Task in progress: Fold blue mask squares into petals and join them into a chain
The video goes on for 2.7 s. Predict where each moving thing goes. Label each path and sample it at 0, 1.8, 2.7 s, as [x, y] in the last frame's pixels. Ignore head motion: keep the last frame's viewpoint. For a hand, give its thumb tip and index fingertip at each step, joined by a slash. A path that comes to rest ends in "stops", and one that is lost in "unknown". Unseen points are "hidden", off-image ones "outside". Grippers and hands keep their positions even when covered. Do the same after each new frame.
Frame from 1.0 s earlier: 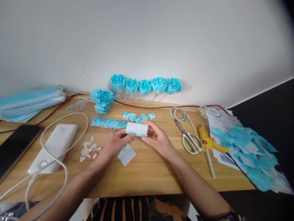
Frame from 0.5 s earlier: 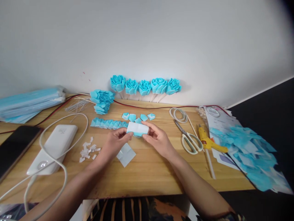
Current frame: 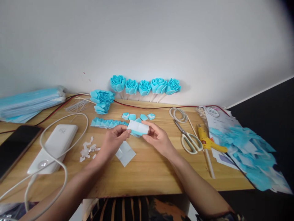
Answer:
white mask square: [138, 127] [144, 146] [144, 146]
pale blue mask square: [137, 133] [158, 142] [151, 139]
left hand: [131, 130]/[129, 134] outside [144, 135]/[145, 134]
right hand: [143, 136]/[141, 122] [165, 144]/[164, 131] [157, 135]/[154, 126]

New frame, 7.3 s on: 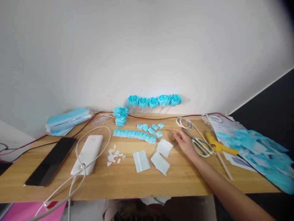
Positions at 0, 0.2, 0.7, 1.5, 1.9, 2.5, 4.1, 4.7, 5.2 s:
white power bank cable: [82, 166] [82, 166] [82, 166] [82, 166] [82, 166] [83, 149] [126, 154] [127, 157] [126, 158]
bundle of white nose-wire strips: [99, 120] [99, 120] [99, 120] [99, 120] [99, 120] [99, 120] [105, 117] [103, 121] [101, 120]
right hand: [174, 134]/[172, 130] [175, 134]/[172, 130] [174, 135]/[172, 129] [175, 136]/[171, 129] [175, 136]/[172, 130] [176, 133]/[172, 124] [127, 161]/[121, 146] stops

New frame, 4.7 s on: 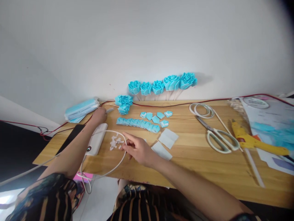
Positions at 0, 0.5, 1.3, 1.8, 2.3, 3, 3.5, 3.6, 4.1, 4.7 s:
bundle of white nose-wire strips: [109, 110] [106, 109] [99, 107] [134, 100] [206, 127] [200, 137] [206, 153] [200, 151] [187, 133] [192, 129]
right hand: [124, 147]/[121, 131] [123, 147]/[120, 133] [123, 147]/[120, 133] [156, 106]/[152, 95] [203, 129]/[198, 111] [218, 126]/[207, 109] [189, 131]/[178, 126] [189, 130]/[179, 121] [187, 146]/[195, 129] [193, 138]/[188, 141]

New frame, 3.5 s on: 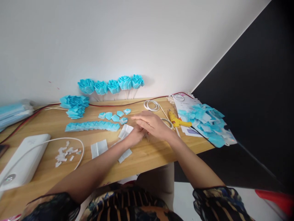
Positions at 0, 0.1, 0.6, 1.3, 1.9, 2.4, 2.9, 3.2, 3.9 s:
bundle of white nose-wire strips: [147, 134] [146, 135] [137, 123] [141, 119] [147, 123] [149, 125] [155, 124] [146, 124] [124, 139]
right hand: [137, 120]/[129, 118] [137, 120]/[130, 114] [140, 135]/[144, 119] [144, 127]/[142, 130] [157, 126]/[151, 112] [152, 128]/[146, 115] [150, 127]/[151, 128] [150, 117]/[152, 120] [131, 137]/[129, 137]

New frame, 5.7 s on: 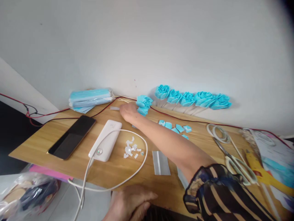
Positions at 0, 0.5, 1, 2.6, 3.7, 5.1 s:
white mask square: [182, 178] [182, 178] [182, 178] [182, 178] [182, 178] [195, 174]
pale blue mask square: [189, 157] [189, 157] [189, 157] [189, 157] [189, 157] [197, 151]
bundle of white nose-wire strips: [117, 109] [123, 114] [120, 131] hidden [134, 113] [134, 113]
right hand: [120, 114]/[121, 112] [136, 112]/[135, 115] [137, 124]/[138, 129] [263, 177]/[246, 161] [230, 163]/[215, 154] [206, 148]/[203, 147]

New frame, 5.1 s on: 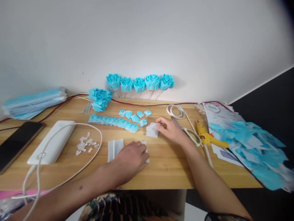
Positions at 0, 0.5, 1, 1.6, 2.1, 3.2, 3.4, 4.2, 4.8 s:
white creased mask square: [115, 149] [115, 149] [115, 149] [134, 142] [133, 138] [137, 144] stops
white mask square: [145, 150] [140, 150] [137, 153] [151, 141] stops
pale blue mask square: [153, 130] [161, 126] stops
folded blue petal: [143, 123] [143, 123] [143, 123] [143, 123] [143, 123] [135, 129] stops
left hand: [147, 163]/[144, 162] [158, 186]/[156, 186] [116, 171]/[123, 167] [131, 149]/[135, 148] [151, 155]/[149, 157] [129, 132]/[126, 137] [129, 132]/[126, 137] [128, 134]/[126, 137] [127, 135]/[127, 138]
right hand: [157, 126]/[155, 126] [161, 119]/[159, 112] [137, 154]/[137, 154] [163, 117]/[159, 118] [150, 118]/[148, 119] [141, 130]/[135, 134] [140, 133]/[135, 134] [141, 126]/[133, 125] [141, 126]/[133, 126]

